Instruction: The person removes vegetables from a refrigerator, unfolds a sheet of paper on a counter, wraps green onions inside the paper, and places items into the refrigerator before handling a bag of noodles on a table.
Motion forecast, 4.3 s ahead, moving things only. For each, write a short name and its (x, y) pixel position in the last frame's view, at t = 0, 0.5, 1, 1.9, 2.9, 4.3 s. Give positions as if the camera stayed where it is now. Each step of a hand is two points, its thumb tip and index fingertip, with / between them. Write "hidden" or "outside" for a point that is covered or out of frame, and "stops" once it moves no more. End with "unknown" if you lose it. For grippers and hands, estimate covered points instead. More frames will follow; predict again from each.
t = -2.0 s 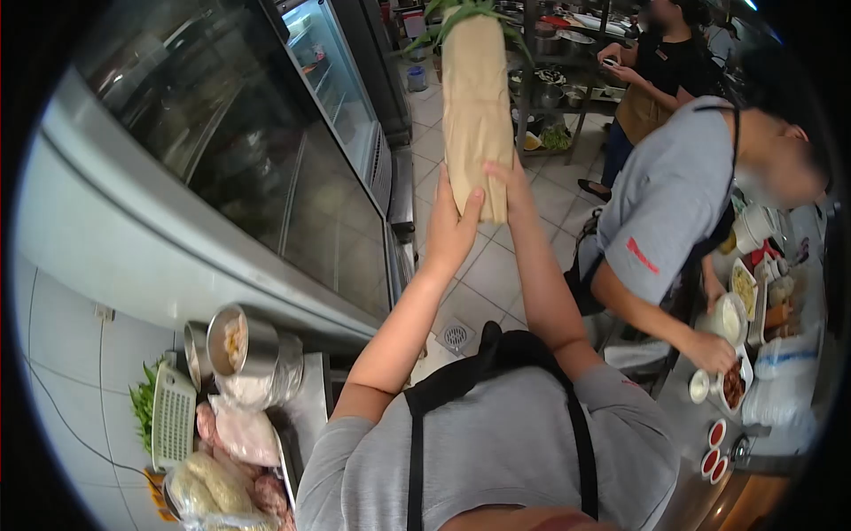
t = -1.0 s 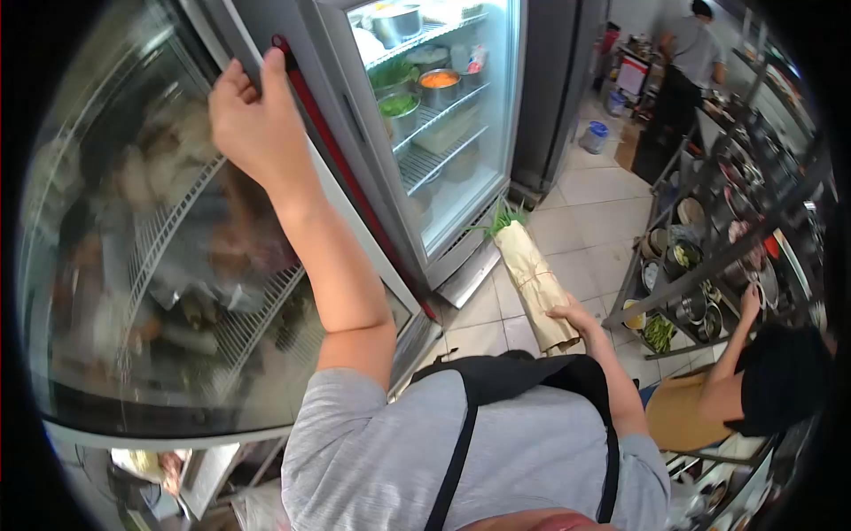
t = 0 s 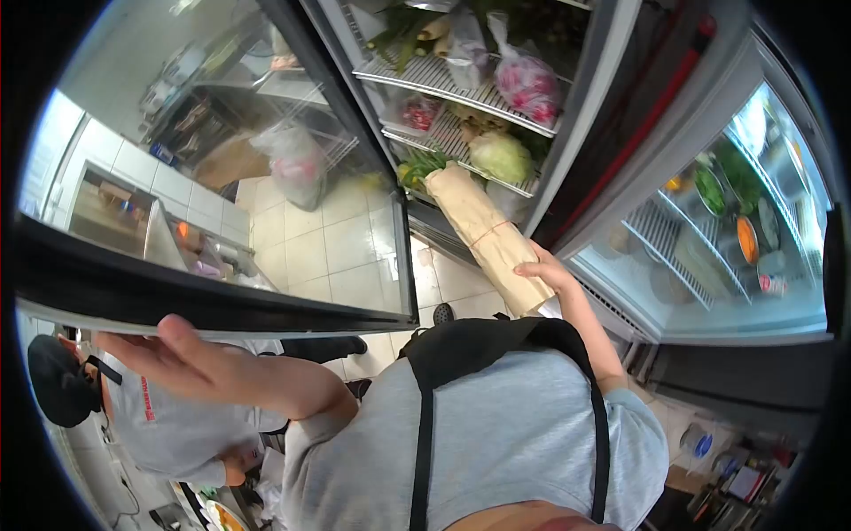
paper-wrapped green onions: (484, 232) (485, 267) (497, 283) (495, 285) (421, 177) hidden
glass refrigerator door: (233, 186) (236, 218) stops
clear plastic tub of bagged red chilies: (416, 113) (416, 113) (398, 119) hidden hidden hidden
left hand: (143, 330)/(101, 311) (407, 144)/(403, 147) (389, 137)/(393, 140) (466, 162)/(461, 156) (411, 178)/(391, 175) (410, 108)/(401, 82)
right hand: (518, 272)/(512, 243) (518, 302)/(513, 272) (517, 323)/(526, 298) (518, 317)/(524, 294) (422, 211)/(436, 182) (454, 57)/(463, 39)

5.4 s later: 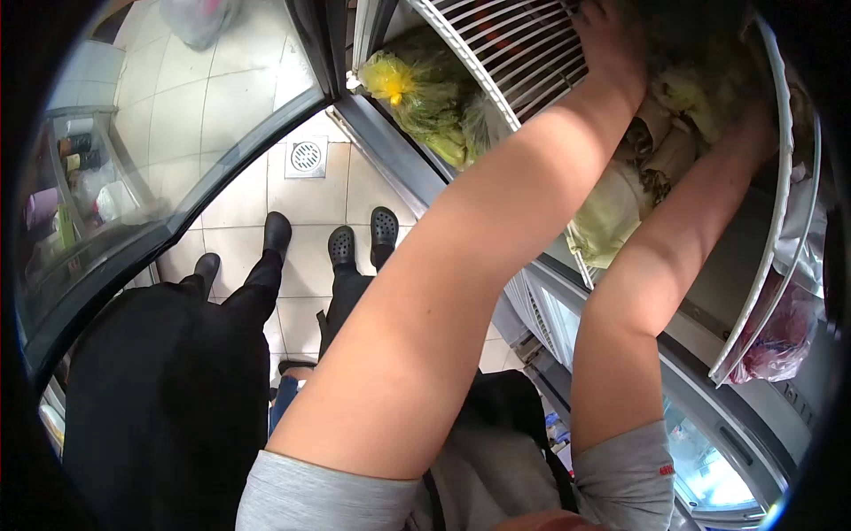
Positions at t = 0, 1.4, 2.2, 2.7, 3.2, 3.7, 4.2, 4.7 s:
clear plastic tub of bagged red chilies: hidden (487, 194) (424, 250) (310, 186) (329, 177) (333, 182) (303, 201) (312, 194)
yellow bag of leafy greens: (419, 96) (419, 96) (285, 189) (248, 219) (277, 249) (296, 246) (322, 268) (313, 259)
clear bag of green peppers: hidden (432, 114) (432, 114) (432, 114) (432, 114) (414, 121) (331, 221) (332, 223)
left hand: (633, 51)/(624, 11) (404, 110)/(369, 99) (266, 198)/(276, 190) (250, 228)/(263, 237) (312, 212)/(311, 228) (325, 212)/(325, 225) (340, 228)/(343, 233) (342, 223)/(341, 229)

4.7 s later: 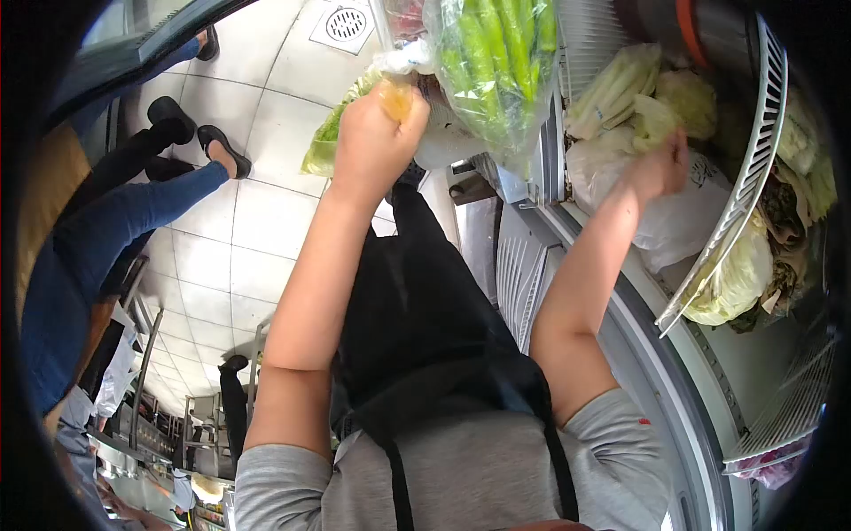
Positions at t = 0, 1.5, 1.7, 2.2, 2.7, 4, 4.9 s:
clear plastic tub of bagged red chilies: (402, 27) hidden (613, 29) stops
yellow bag of leafy greens: (339, 133) (497, 58) (502, 69) (411, 105) (412, 161) (395, 215) (378, 268)
clear bag of green peppers: (495, 66) (655, 45) (650, 46) (640, 33) stops
clear bag of pale green stalks: (614, 90) (630, 204) (606, 200) (581, 149) (552, 248) (732, 349) (732, 349)
left hand: (423, 95)/(412, 105) (616, 45)/(595, 37) (608, 59)/(585, 50) (494, 94)/(469, 95) (408, 160)/(380, 169) (530, 257)/(507, 254) (496, 278)/(497, 260)
right hand: (671, 133)/(673, 125) (611, 233)/(629, 216) (597, 226)/(604, 203) (605, 151)/(604, 137) (586, 312)/(617, 237) (558, 242)/(550, 230) unknown

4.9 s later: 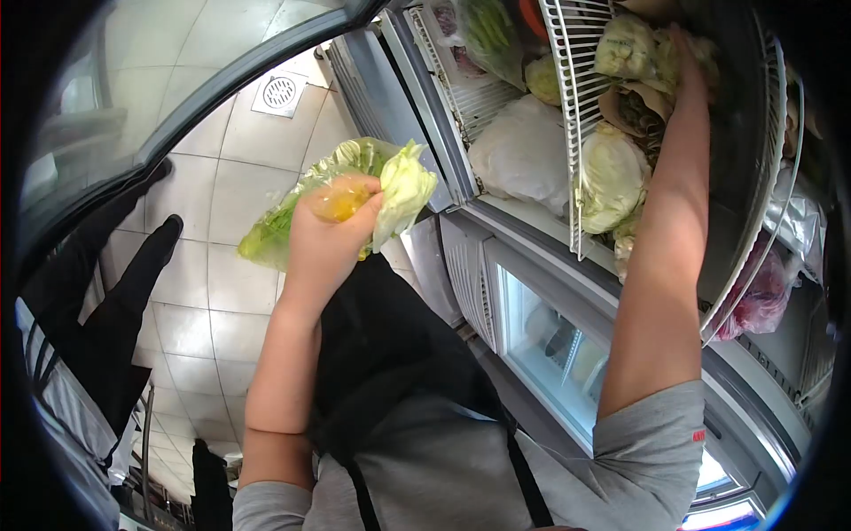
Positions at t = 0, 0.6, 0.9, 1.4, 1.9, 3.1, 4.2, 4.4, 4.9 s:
yellow bag of leafy greens: (319, 199) (297, 189) (289, 206) (284, 188) (287, 169) (305, 161) (326, 123) (321, 128) (317, 125)
loose lettuce leaf: (403, 190) (337, 197) (331, 199) (312, 160) (298, 147) (327, 148) (328, 88) (321, 86) (317, 89)
leafy lettuce head: (694, 60) (687, 79) (732, 126) (482, 151) (514, 77) hidden hidden hidden hidden
left hand: (380, 198)/(381, 192) (317, 208)/(315, 201) (313, 209)/(306, 204) (301, 182)/(294, 180) (292, 155)/(284, 159) (320, 162)/(313, 162) (313, 97)/(310, 96) (311, 90)/(308, 89) (304, 96)/(300, 94)
right hand: (679, 36)/(701, 57) (706, 64)/(702, 59) (763, 155)/(753, 114) (551, 161)/(504, 112) (562, 92)/(538, 60) (557, 58)/(571, 57) (588, 56)/(610, 62) (596, 60)/(618, 68) (608, 68)/(632, 77)

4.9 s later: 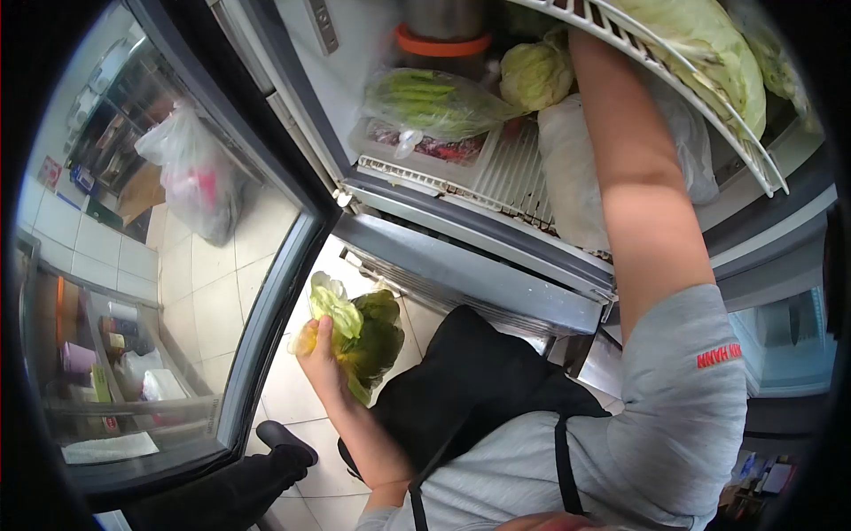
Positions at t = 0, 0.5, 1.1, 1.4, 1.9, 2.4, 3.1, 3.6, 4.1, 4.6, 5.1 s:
yellow bag of leafy greens: (366, 342) (364, 345) (355, 341) (358, 341) (352, 348) (359, 340) (352, 349) (348, 349) (348, 363) (350, 350) (368, 317)
loose lettuce leaf: (335, 305) (334, 311) (329, 308) (333, 307) (331, 311) (336, 305) (328, 315) (322, 318) (319, 332) (320, 322) (349, 245)
small round cabbage: (535, 76) (535, 76) (535, 76) (530, 78) (637, 41) hidden hidden (648, 65) (648, 65) hidden hidden
small clear bag of herbs: hidden hidden hidden hidden (515, 43) (515, 43) (514, 50) (500, 173) (508, 171) stops
clear bag of large red chilies: hidden hidden hidden hidden hidden hidden hidden hidden (488, 74) (432, 94) (368, 103)
left hand: (325, 321)/(323, 321) (323, 322)/(324, 323) (319, 319)/(320, 318) (323, 317)/(324, 315) (323, 320)/(321, 316) (327, 315)/(326, 313) (319, 323)/(319, 322) (315, 325)/(314, 322) (309, 335)/(309, 332) (306, 319)/(311, 316) (332, 236)/(336, 242)
right hand: (531, 12)/outside (508, 9)/outside (509, 41)/(523, 19) (519, 83)/(516, 31) (619, 51)/(650, 30) (622, 34)/(651, 13) (521, 23)/(533, 1) (519, 164)/(514, 146) (499, 75)/(509, 69) (522, 65)/(514, 23) (448, 71)/(444, 44)

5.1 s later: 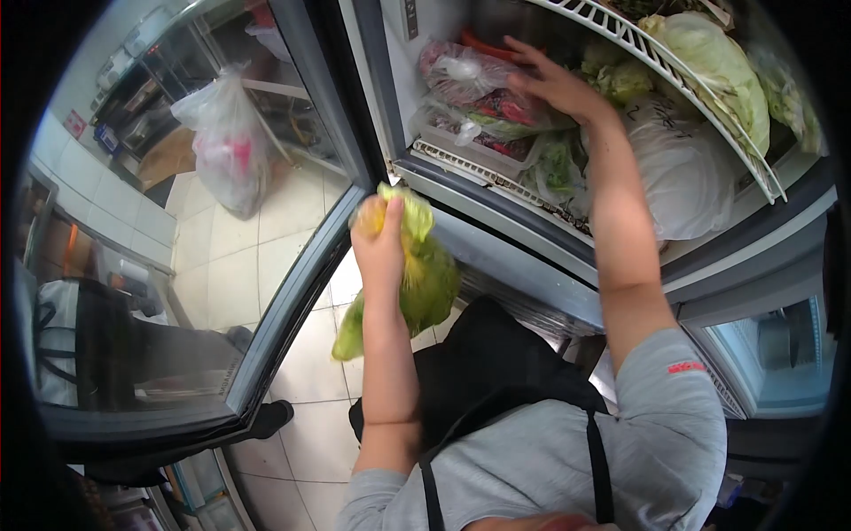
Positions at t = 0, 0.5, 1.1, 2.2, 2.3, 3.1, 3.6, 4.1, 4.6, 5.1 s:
yellow bag of leafy greens: (419, 283) (438, 234) (429, 239) (398, 315) (395, 320) (396, 317) (389, 309) (393, 309) (386, 295) (401, 302)
clear bag of green peppers: (505, 123) (523, 85) (461, 91) (472, 73) (462, 81) (503, 72) (486, 76) stops
loose lettuce leaf: (411, 212) (449, 152) (443, 156) (372, 264) (367, 267) (360, 272) (353, 260) (355, 262) (359, 241) (450, 213)
small clear bag of herbs: (558, 170) (558, 170) (558, 170) (558, 170) (558, 170) (558, 170) (558, 170) (582, 75) hidden hidden
clear bag of large red chilies: (476, 82) (516, 126) stops
left hand: (397, 201)/(398, 209) (445, 126)/(443, 131) (431, 133)/(431, 133) (354, 257)/(355, 253) (349, 261)/(349, 258) (341, 267)/(340, 266) (334, 253)/(333, 250) (337, 256)/(336, 252) (340, 233)/(340, 232) (367, 238)/(353, 232)
right hand: (517, 75)/(513, 51) (537, 79)/(543, 60) (487, 136)/(500, 86) (500, 91)/(504, 37) (469, 104)/(475, 38) (442, 70)/(448, 52) (562, 182)/(571, 150) (612, 53)/(622, 47) (451, 190)/(453, 161) (434, 220)/(422, 195)

